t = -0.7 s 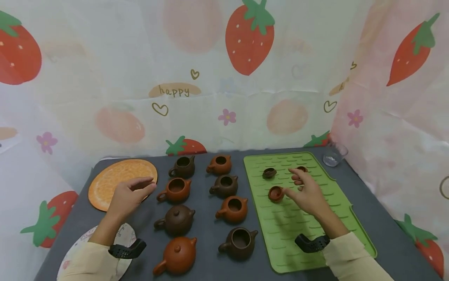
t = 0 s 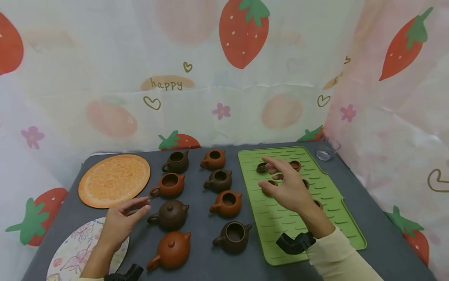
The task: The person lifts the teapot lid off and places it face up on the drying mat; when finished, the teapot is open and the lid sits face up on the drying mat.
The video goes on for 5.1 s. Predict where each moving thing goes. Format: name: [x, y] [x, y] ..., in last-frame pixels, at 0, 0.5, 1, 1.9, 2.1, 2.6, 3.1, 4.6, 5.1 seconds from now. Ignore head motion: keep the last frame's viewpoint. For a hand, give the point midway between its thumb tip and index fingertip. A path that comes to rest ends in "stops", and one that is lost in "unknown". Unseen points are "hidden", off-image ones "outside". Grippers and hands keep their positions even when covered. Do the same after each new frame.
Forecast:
dark brown teapot lid: [171, 210] [171, 210] [171, 210] [171, 210] [171, 210] [169, 210] [170, 209] [170, 195] [176, 189]
left hand: [152, 197] [161, 204] stops
right hand: [255, 167] [234, 168] [210, 174] [179, 188] [174, 192] [170, 201] [169, 204] [177, 190] [182, 179]

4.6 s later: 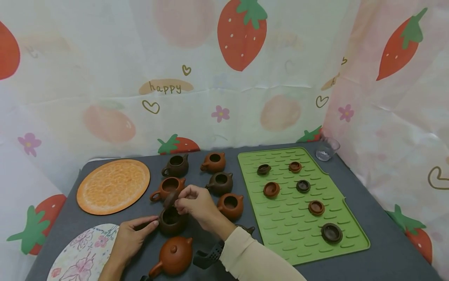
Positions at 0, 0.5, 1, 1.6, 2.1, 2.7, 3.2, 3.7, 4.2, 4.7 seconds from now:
dark brown teapot lid: [170, 200] [177, 193] [192, 187] [224, 184] [251, 185] [274, 192] [280, 200] [280, 206] [280, 210] [280, 210]
right hand: [178, 195] [182, 183] [193, 183] [221, 181] [246, 182] [268, 187] [273, 194] [273, 199] [273, 203] [273, 203]

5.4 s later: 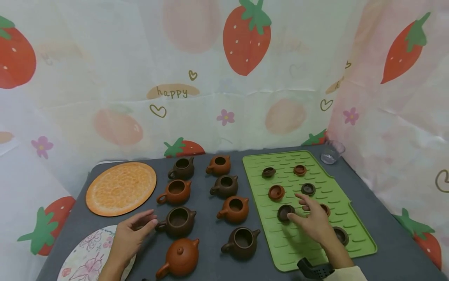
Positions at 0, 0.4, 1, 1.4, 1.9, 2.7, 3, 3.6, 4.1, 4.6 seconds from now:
orange-red clay teapot lid: [181, 252] [181, 252] [181, 252] [181, 252] [181, 252] [180, 252] [179, 252] [180, 249] [190, 240] [212, 226]
left hand: [158, 209] [147, 210] [154, 230] [161, 236] [166, 245] [169, 254] stops
right hand: [284, 198] [284, 191] [252, 206] [218, 216] [191, 227] [182, 242] [178, 244] [186, 239] [192, 226] [213, 215]

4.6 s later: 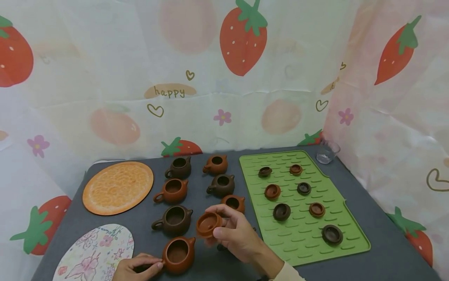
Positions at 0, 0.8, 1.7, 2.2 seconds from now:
orange-red clay teapot lid: [208, 224] [254, 217] [292, 228] [295, 237]
right hand: [209, 213] [251, 209] [284, 219] [284, 227]

